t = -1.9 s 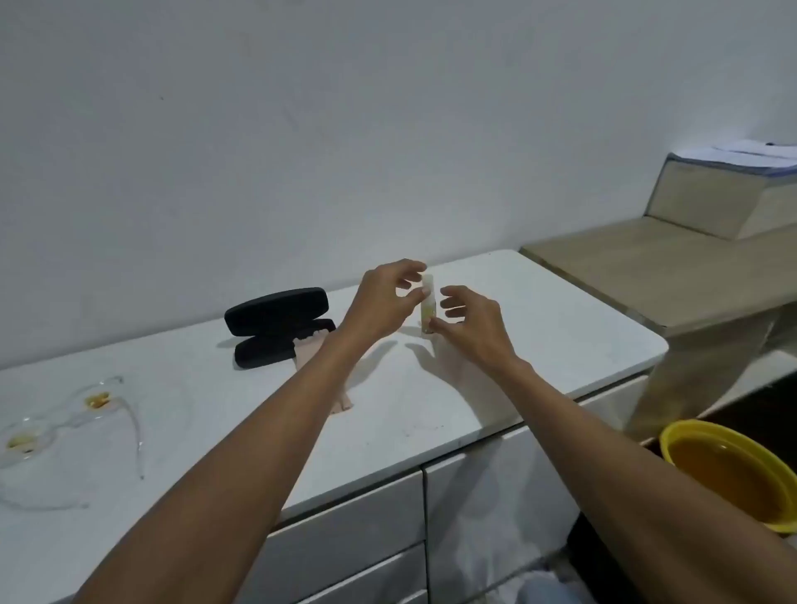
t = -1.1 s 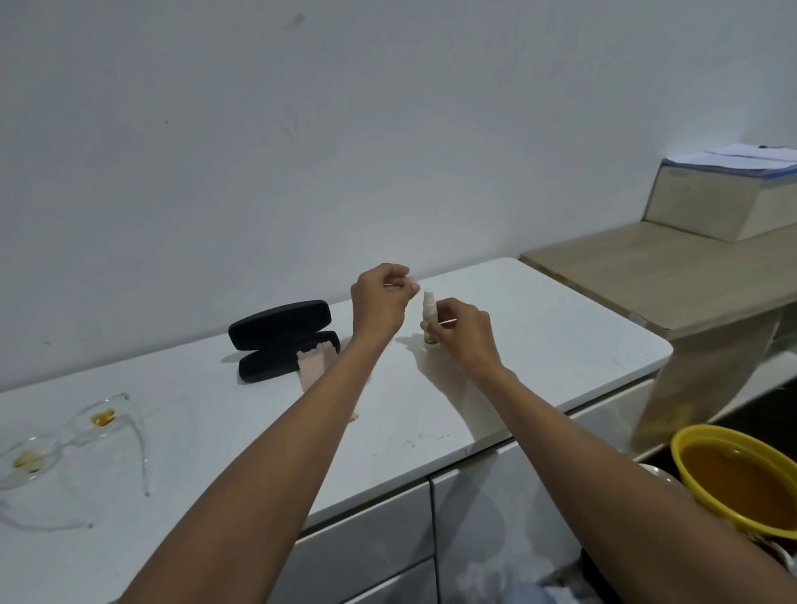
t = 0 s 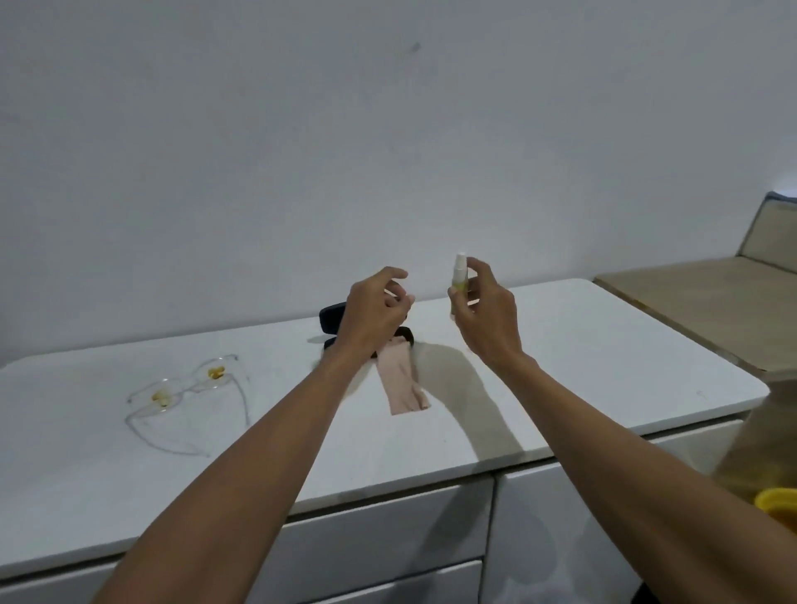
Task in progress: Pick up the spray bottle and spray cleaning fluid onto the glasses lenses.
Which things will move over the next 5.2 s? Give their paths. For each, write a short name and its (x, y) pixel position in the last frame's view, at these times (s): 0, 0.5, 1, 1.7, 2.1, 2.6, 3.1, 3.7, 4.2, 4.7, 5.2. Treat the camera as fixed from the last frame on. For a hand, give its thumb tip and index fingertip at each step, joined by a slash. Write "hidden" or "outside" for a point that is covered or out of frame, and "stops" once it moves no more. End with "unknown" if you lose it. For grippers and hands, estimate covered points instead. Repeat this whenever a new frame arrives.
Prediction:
small spray bottle with green label: (460, 285) (262, 322) (240, 327) (293, 343) (254, 353) (242, 354) (227, 352) (221, 347) (162, 366) (176, 362) (234, 334)
clear-framed glasses: (188, 387) (188, 387) (188, 387) (175, 366) (173, 355) (173, 347) (167, 341) (170, 343) (171, 340) (169, 345) (148, 322)
left hand: (408, 299)/(407, 281) (147, 357)/(167, 340) (123, 418)/(137, 390) (116, 382)/(120, 377) (112, 368)/(107, 361) (116, 359)/(108, 356) (105, 356)/(98, 350) (106, 361)/(99, 354) (106, 359)/(99, 352) (109, 364)/(103, 357) (77, 343)/(67, 338)
right hand: (456, 288)/(462, 265) (261, 328)/(251, 285) (238, 334)/(229, 289) (293, 353)/(276, 312) (245, 353)/(229, 320) (234, 355)/(216, 318) (213, 342)/(200, 313) (219, 338)/(211, 320) (157, 358)/(135, 321) (175, 350)/(163, 331) (233, 309)/(218, 299)

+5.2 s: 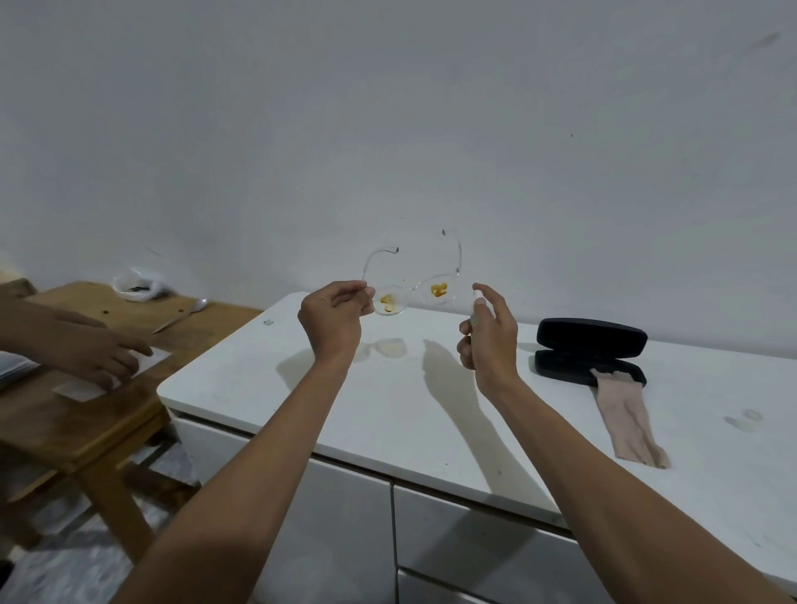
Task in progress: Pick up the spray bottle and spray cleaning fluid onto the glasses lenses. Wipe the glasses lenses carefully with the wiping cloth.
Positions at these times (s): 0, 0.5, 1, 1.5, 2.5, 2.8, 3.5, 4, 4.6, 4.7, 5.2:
small spray bottle with green label: (478, 320) (472, 318) (440, 319) (434, 328) outside outside outside stops
clear-framed glasses: (413, 290) (421, 288) (431, 277) (429, 283) (507, 319) (525, 322) (524, 326) (528, 326) (510, 322) (510, 320) (510, 311)
pale pink wiping cloth: (629, 420) (629, 420) (629, 420) (629, 420) (629, 420) (629, 420) (624, 412) (615, 403) (550, 349) (540, 343) (518, 323)
left hand: (368, 293)/(363, 288) (375, 289)/(372, 282) (382, 280)/(378, 273) (383, 287)/(377, 279) (462, 311)/(459, 305) (478, 314)/(475, 309) (476, 320)/(472, 314) (479, 319)/(476, 314) (462, 313)/(460, 311) (461, 312)/(459, 310) (464, 305)/(460, 304)
right hand: (481, 297)/(470, 285) (469, 297)/(460, 286) (441, 302)/(427, 301) (434, 305)/(422, 296) outside outside (649, 431)/(615, 420) (601, 420)/(603, 426) (549, 315)/(540, 324) (545, 310)/(534, 321) (538, 298)/(539, 291)

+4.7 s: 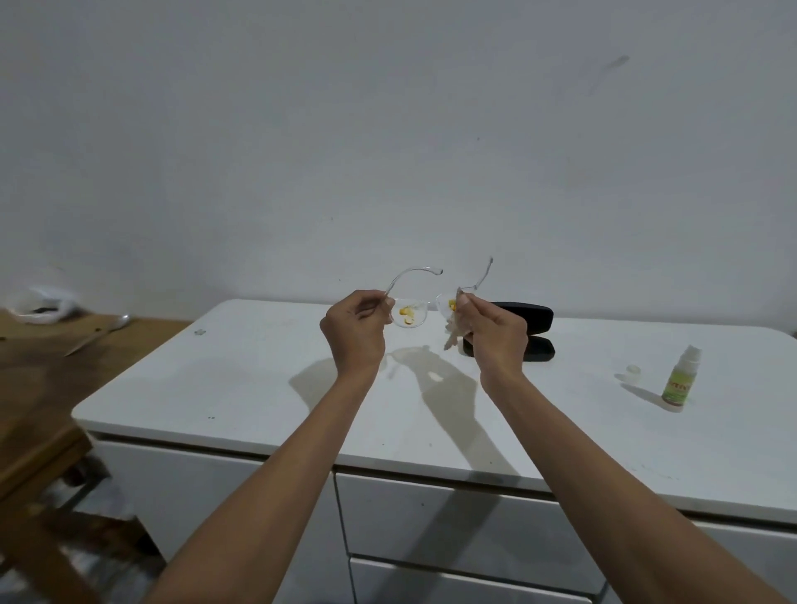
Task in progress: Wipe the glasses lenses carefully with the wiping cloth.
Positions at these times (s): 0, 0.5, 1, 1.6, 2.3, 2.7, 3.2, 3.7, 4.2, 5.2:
clear-framed glasses: (432, 306) (430, 297) (419, 300) (414, 294) (423, 291) (422, 286) (424, 285) (419, 294) (425, 286) (425, 287)
pale pink wiping cloth: (458, 324) (440, 308) (439, 311) (429, 314) (442, 298) (437, 292) (438, 290) (439, 311) (430, 292) (436, 306)
left hand: (388, 303)/(386, 301) (389, 296)/(385, 294) (374, 297)/(371, 294) (370, 285)/(368, 283) (374, 295)/(377, 288) (371, 288)/(374, 284) (375, 293)/(378, 289) (370, 301)/(371, 289) (382, 293)/(382, 287) (376, 293)/(379, 287)
right hand: (460, 294)/(452, 305) (454, 285)/(455, 278) (449, 288)/(446, 282) (436, 294)/(435, 291) (456, 274)/(456, 270) (452, 270)/(451, 268) (454, 268)/(454, 264) (450, 286)/(447, 286) (443, 269)/(443, 264) (445, 289)/(445, 284)

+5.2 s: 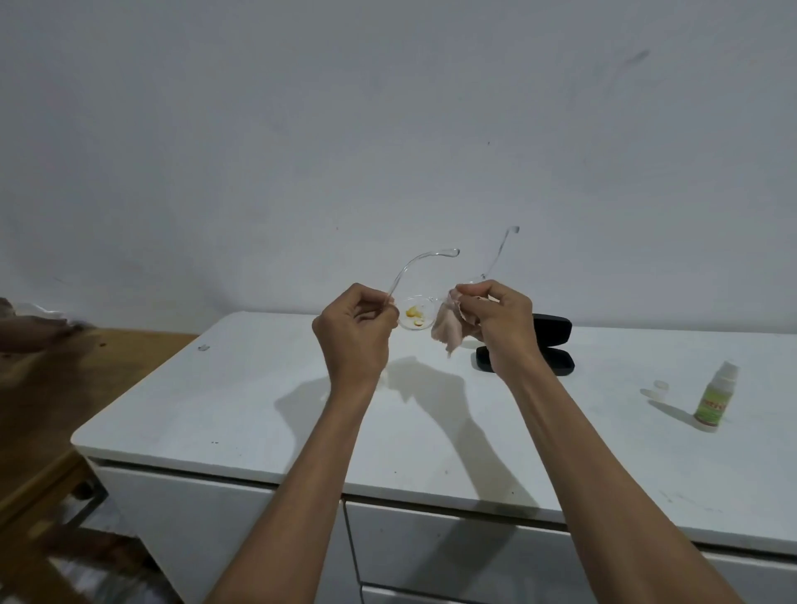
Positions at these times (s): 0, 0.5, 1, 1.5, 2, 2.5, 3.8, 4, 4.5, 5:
clear-framed glasses: (438, 304) (440, 304) (429, 304) (422, 291) (436, 282) (428, 295) (440, 270) (431, 280) (422, 288) (433, 289)
pale pink wiping cloth: (450, 323) (457, 309) (447, 326) (431, 321) (409, 314) (403, 338) (413, 302) (406, 323) stops
left hand: (386, 311)/(389, 305) (387, 313)/(387, 310) (374, 308)/(377, 304) (371, 307)/(374, 305) (394, 301)/(391, 311) (380, 317)/(379, 317) (398, 293)/(394, 298) (388, 301)/(383, 304) (380, 312)/(377, 314) (395, 312)/(390, 317)
right hand: (458, 303)/(458, 299) (472, 285)/(472, 280) (456, 307)/(450, 300) (446, 309)/(441, 308) (411, 293)/(414, 289) (414, 314)/(409, 308) (409, 290)/(411, 282) (401, 302)/(398, 301) (399, 308)/(393, 300) (407, 308)/(409, 294)

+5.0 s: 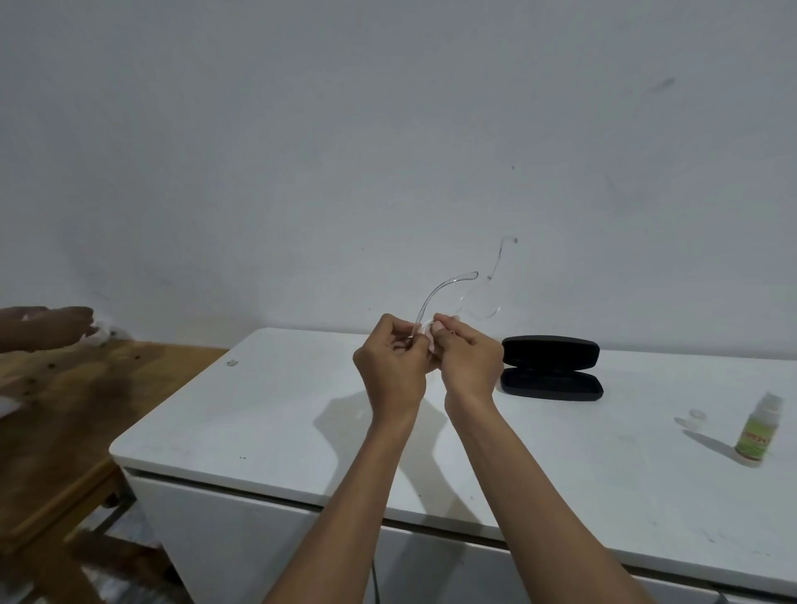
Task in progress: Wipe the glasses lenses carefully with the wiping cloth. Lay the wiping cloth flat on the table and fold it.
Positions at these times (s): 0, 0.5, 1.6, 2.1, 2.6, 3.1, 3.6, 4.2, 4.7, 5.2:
clear-framed glasses: (458, 311) (453, 312) (446, 311) (444, 318) (415, 313) (362, 372) (367, 381) stops
pale pink wiping cloth: (433, 340) (429, 358) (421, 346) (413, 350) (448, 351) (499, 351) (495, 346) (508, 329) (520, 340) (552, 352)
left hand: (421, 334)/(416, 339) (405, 334)/(405, 333) (400, 334)/(400, 335) (393, 341)/(393, 341) (368, 325)/(372, 323) (321, 381)/(327, 377) (303, 405)/(322, 369) (506, 327)/(500, 322) (512, 307)/(519, 304) (510, 312)/(511, 321)
right hand: (432, 330)/(435, 316) (433, 336)/(425, 327) (433, 332)/(426, 323) (412, 344)/(405, 337) (457, 342)/(448, 345) (509, 348)/(504, 318) (494, 328)/(490, 336) (518, 292)/(504, 326) (543, 295)/(552, 295) (581, 305)/(602, 332)

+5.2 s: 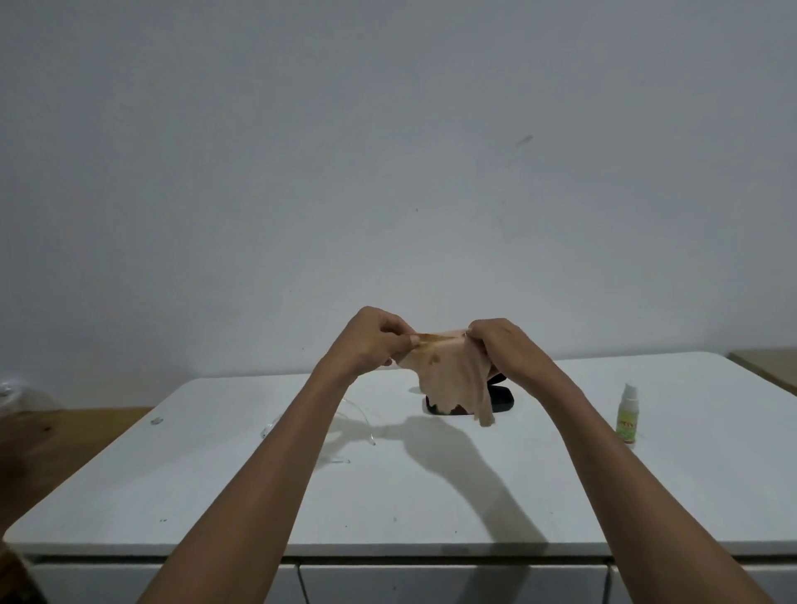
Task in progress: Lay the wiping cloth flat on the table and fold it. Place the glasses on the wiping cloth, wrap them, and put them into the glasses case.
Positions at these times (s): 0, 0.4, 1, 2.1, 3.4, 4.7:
clear-framed glasses: (280, 423) (280, 423) (280, 423) (280, 423) (286, 417) (439, 470)
pale pink wiping cloth: (452, 371) (451, 384) (442, 470) (442, 482) stops
left hand: (413, 340)/(415, 347) (412, 351)/(412, 353) (402, 503)/(413, 501) (396, 425)/(406, 427) (270, 451)/(285, 433) (403, 446)/(402, 440)
right hand: (471, 327)/(486, 350) (466, 338)/(468, 339) (491, 490)/(485, 496) (463, 419)/(468, 407) (378, 417)/(350, 411) (489, 415)/(481, 413)

